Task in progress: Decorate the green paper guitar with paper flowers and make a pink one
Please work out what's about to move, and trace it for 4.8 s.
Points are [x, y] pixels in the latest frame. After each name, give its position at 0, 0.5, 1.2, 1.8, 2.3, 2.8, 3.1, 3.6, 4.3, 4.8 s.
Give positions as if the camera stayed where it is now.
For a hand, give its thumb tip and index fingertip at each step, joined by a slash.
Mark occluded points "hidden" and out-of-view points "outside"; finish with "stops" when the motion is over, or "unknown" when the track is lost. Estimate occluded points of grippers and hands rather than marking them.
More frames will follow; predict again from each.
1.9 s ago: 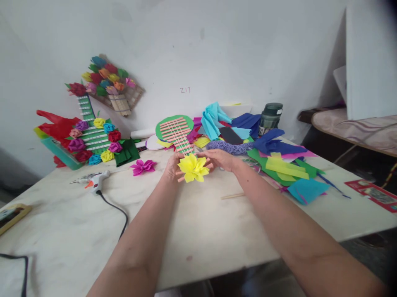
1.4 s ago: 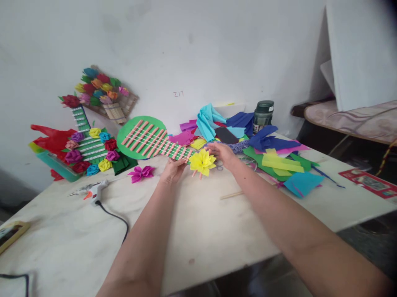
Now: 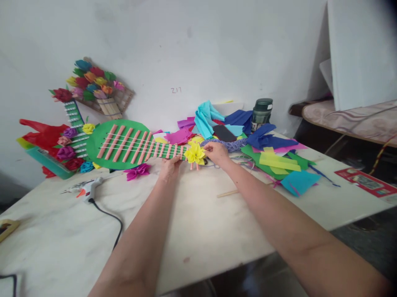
right hand: [204, 151]/[203, 150] [203, 152]/[202, 150] [204, 156]/[206, 159] [205, 155]/[206, 158] [205, 155]/[206, 158] [204, 156]/[207, 158] [205, 154]/[205, 157] [204, 151]/[206, 155] [205, 154]/[207, 158] unknown

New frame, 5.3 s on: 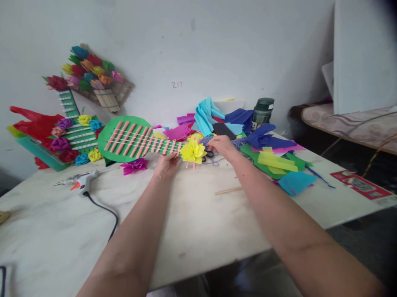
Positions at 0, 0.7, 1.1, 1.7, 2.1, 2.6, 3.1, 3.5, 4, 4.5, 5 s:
right hand: [208, 143]/[206, 147] [202, 153]/[201, 155] [205, 154]/[205, 157] [203, 153]/[204, 155] [205, 148]/[205, 151] [200, 157]/[202, 155] [201, 153]/[202, 151] [201, 155]/[200, 154] [200, 154]/[201, 154] [201, 153]/[201, 155] [203, 146]/[202, 152]

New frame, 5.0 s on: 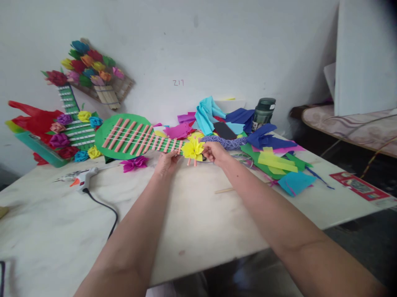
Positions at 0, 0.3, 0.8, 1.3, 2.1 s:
right hand: [203, 145]/[203, 150] [207, 139]/[207, 145] [200, 154]/[193, 151] [193, 153]/[191, 155] [195, 151]/[198, 156]

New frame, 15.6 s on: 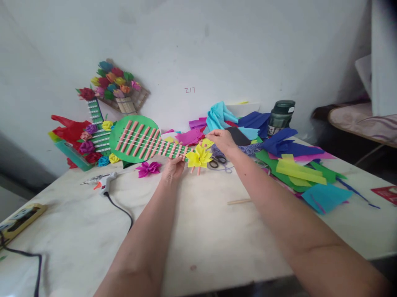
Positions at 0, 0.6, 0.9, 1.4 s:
right hand: [207, 136]/[206, 139] [205, 146]/[200, 145] [204, 147]/[200, 147] [200, 147]/[204, 152]

